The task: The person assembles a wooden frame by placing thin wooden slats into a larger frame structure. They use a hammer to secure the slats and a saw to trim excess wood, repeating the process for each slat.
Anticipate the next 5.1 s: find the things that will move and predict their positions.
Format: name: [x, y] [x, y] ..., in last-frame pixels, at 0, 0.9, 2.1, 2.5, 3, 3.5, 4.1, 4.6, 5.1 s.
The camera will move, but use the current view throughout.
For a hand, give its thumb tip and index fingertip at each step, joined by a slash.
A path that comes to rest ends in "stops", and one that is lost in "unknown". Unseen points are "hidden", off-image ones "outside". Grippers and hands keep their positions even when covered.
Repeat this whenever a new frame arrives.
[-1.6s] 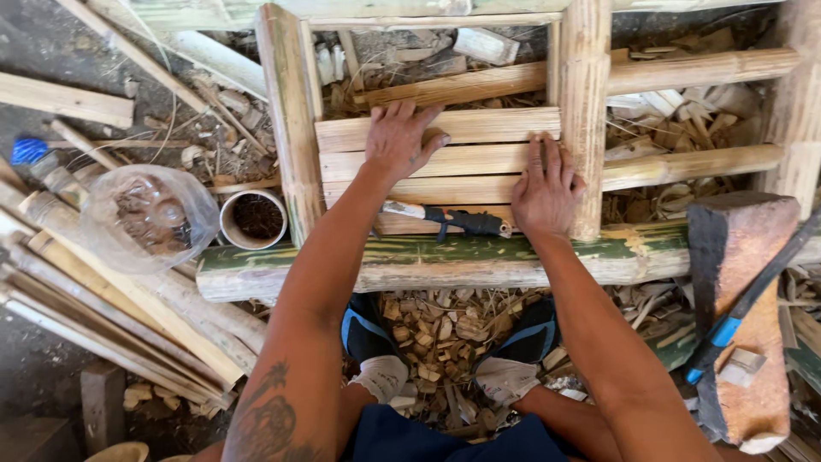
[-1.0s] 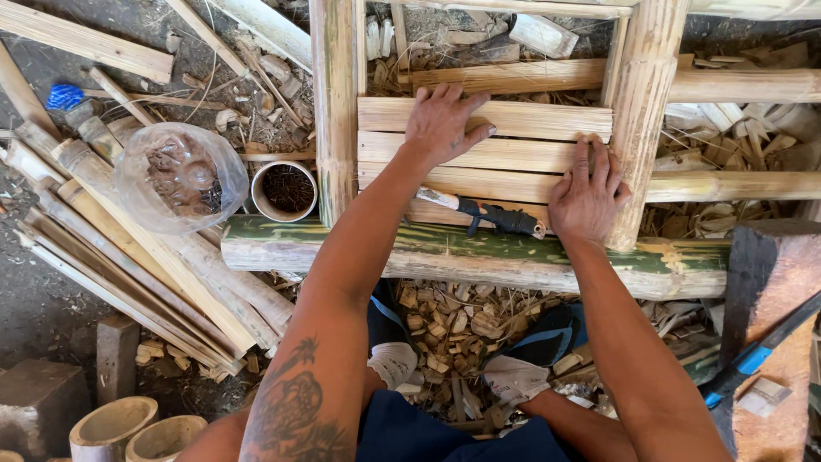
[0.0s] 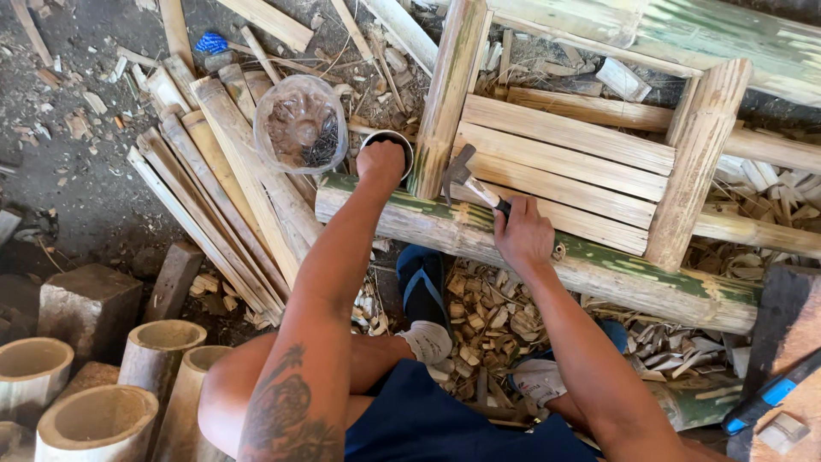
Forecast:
claw hammer with black grip: [488, 196] [519, 197] [718, 228] [746, 241] [697, 241] [701, 220] [508, 196] [492, 193] [494, 195]
left hand: [392, 158]/[391, 161] [429, 142]/[425, 134] [687, 171]/[710, 139] [648, 162]/[641, 136] [647, 163]/[637, 140] [644, 163]/[632, 143] [399, 146]/[401, 134] [380, 168]/[381, 170] [375, 173]/[377, 167]
right hand: [496, 212]/[513, 206] [532, 212]/[543, 207] [726, 244]/[732, 242] [755, 255]/[759, 243] [710, 242]/[710, 235] [703, 237]/[704, 231] [514, 213]/[512, 205] [485, 210]/[487, 211] [487, 211]/[490, 211]

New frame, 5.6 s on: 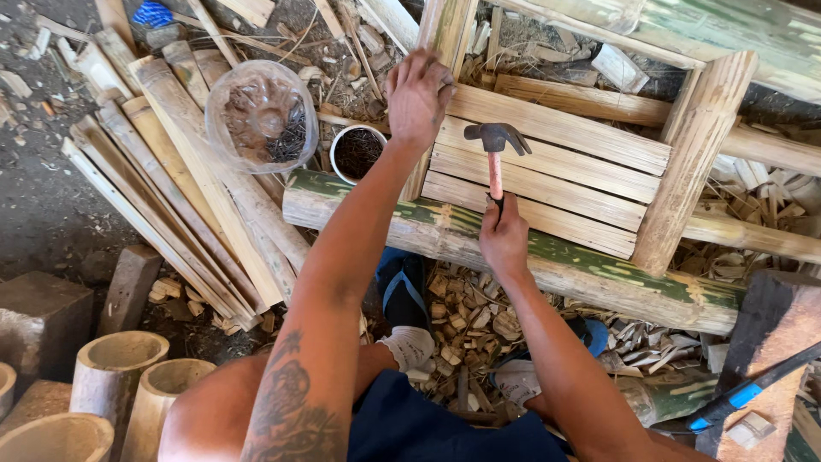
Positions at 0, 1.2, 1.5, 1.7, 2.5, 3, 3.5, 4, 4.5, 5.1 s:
claw hammer with black grip: [495, 182] [532, 144] [492, 125] [485, 137] [523, 133] [437, 189] [481, 232] stops
pale bamboo slat: [144, 228] [144, 228] [144, 228] [144, 228] [144, 228] [144, 228] [139, 243] [143, 225] [385, 38] [573, 122]
left hand: [443, 86]/[443, 82] [514, 148]/[509, 102] [502, 152]/[506, 101] [500, 150]/[503, 102] [494, 149]/[495, 109] [196, 168]/[198, 166] [185, 299]/[144, 305] [143, 322]/[146, 316] [389, 127]/[344, 48] [584, 130]/[606, 93]
right hand: [494, 205]/[489, 201] [527, 169]/[528, 160] [501, 155]/[507, 141] [501, 154]/[509, 138] [520, 162]/[529, 153] [396, 237]/[397, 224] [287, 293]/[281, 282] [311, 305]/[306, 291] [520, 183]/[507, 177] [703, 155]/[719, 158]

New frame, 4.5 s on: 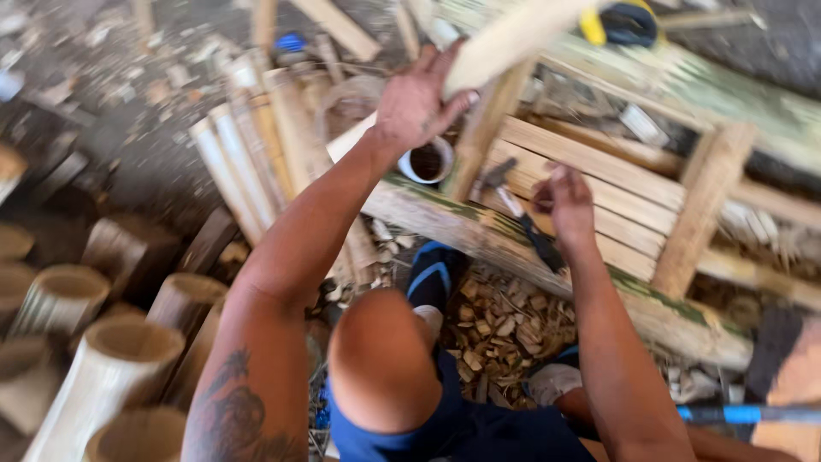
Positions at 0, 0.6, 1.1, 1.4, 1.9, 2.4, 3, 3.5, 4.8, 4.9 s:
machete with blue handle: [770, 413] [770, 413] [770, 413] [770, 413] [770, 413] [770, 413] [794, 418] outside outside outside
pale bamboo slat: [468, 62] [618, 161] [587, 159] [590, 154] [587, 150] [577, 147] [668, 276] [669, 276] [691, 339] [724, 362]
left hand: [467, 98]/[448, 40] [622, 157]/[644, 130] [673, 186]/[704, 147] [692, 191]/[715, 151] [694, 194]/[701, 158] [694, 196]/[698, 162] [790, 388]/[813, 354] [797, 399]/[819, 357] [696, 354]/[695, 339] [697, 354]/[701, 346]
right hand: [560, 171]/[549, 170] [732, 195]/[748, 199] [723, 206]/[723, 211] [742, 200]/[747, 196] [742, 199]/[746, 198] [778, 317]/[802, 315] [705, 422]/[726, 434] [762, 426]/[786, 424] [802, 428]/[805, 438] [812, 431]/[812, 440]

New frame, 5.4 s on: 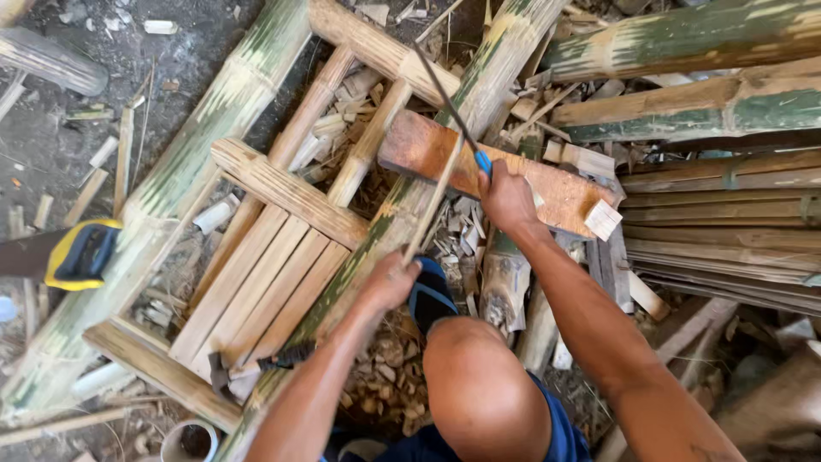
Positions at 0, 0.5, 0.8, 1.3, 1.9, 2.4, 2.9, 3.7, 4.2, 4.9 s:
claw hammer with black grip: [263, 363] [263, 363] [263, 363] [263, 363] [263, 363] [263, 363] [263, 363] [263, 363] [263, 363] [193, 443]
machete with blue handle: [455, 115] [492, 85] [495, 118] [515, 134] [464, 116] [459, 116] [519, 123] stops
pale bamboo slat: [439, 190] [441, 157] [449, 160] [455, 173] [440, 189] [358, 211] [218, 273] [218, 272] [214, 273] [205, 278]
left hand: [418, 250]/[417, 226] [396, 239]/[394, 213] [398, 249]/[396, 220] [394, 241]/[395, 215] [420, 248]/[416, 244] [357, 244]/[327, 219] [203, 290]/[176, 281] [188, 289]/[169, 278] [178, 297]/[141, 287] outside
right hand: [481, 152]/[495, 144] [497, 155]/[511, 149] [492, 176]/[505, 176] [494, 182]/[506, 181] [480, 184]/[495, 185] [478, 189]/[499, 165] [279, 209]/[256, 190] [257, 215]/[235, 196] [256, 218]/[232, 196] [234, 412]/[225, 396]

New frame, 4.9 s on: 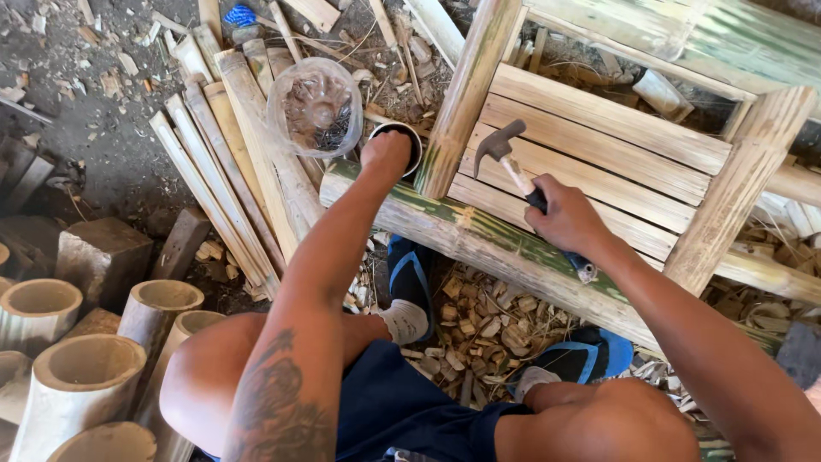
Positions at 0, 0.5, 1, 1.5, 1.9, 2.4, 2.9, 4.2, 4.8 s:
claw hammer with black grip: [530, 193] [578, 210] [771, 221] [813, 243] [785, 240] [785, 245] [765, 240] [536, 175] [549, 156]
left hand: [400, 149]/[400, 152] [402, 148]/[400, 152] [657, 153]/[661, 152] [747, 157]/[756, 154] [742, 156]/[764, 148] [713, 153]/[774, 121] [675, 142]/[729, 107] [410, 138]/[420, 121] [511, 69]/[512, 66]
right hand: [527, 210]/[534, 192] [570, 224]/[579, 202] [752, 242]/[763, 226] [802, 263]/outside [781, 254]/[780, 250] [779, 258]/[804, 237] [748, 253]/[751, 253] [538, 191]/[543, 188] [549, 175]/[553, 168]

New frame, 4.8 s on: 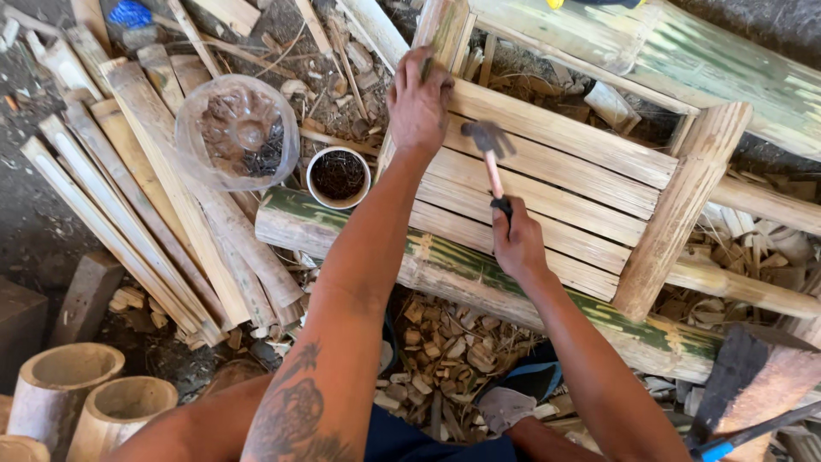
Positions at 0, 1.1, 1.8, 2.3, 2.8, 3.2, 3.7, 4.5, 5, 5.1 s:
claw hammer with black grip: [496, 190] [481, 135] [487, 119] [472, 202] [469, 216] stops
pale bamboo slat: hidden hidden hidden [169, 177] [169, 177] [168, 192] [154, 183] [133, 121] [482, 76] [535, 108]
left hand: [449, 89]/[449, 85] [488, 157]/[488, 104] [489, 162]/[491, 112] [304, 181]/[300, 170] [160, 331]/[153, 321] [155, 349]/[140, 341] [165, 337]/[130, 331] [155, 299]/[134, 287] [543, 177]/[561, 113] [594, 182]/[625, 133]
right hand: [498, 210]/[501, 201] [483, 159]/[492, 155] [493, 153]/[507, 153] [452, 247]/[464, 225] [244, 337]/[241, 324] [263, 341]/[263, 328] [282, 339]/[282, 325] [370, 292]/[369, 279] [694, 208]/[671, 188] [752, 207]/[730, 198]

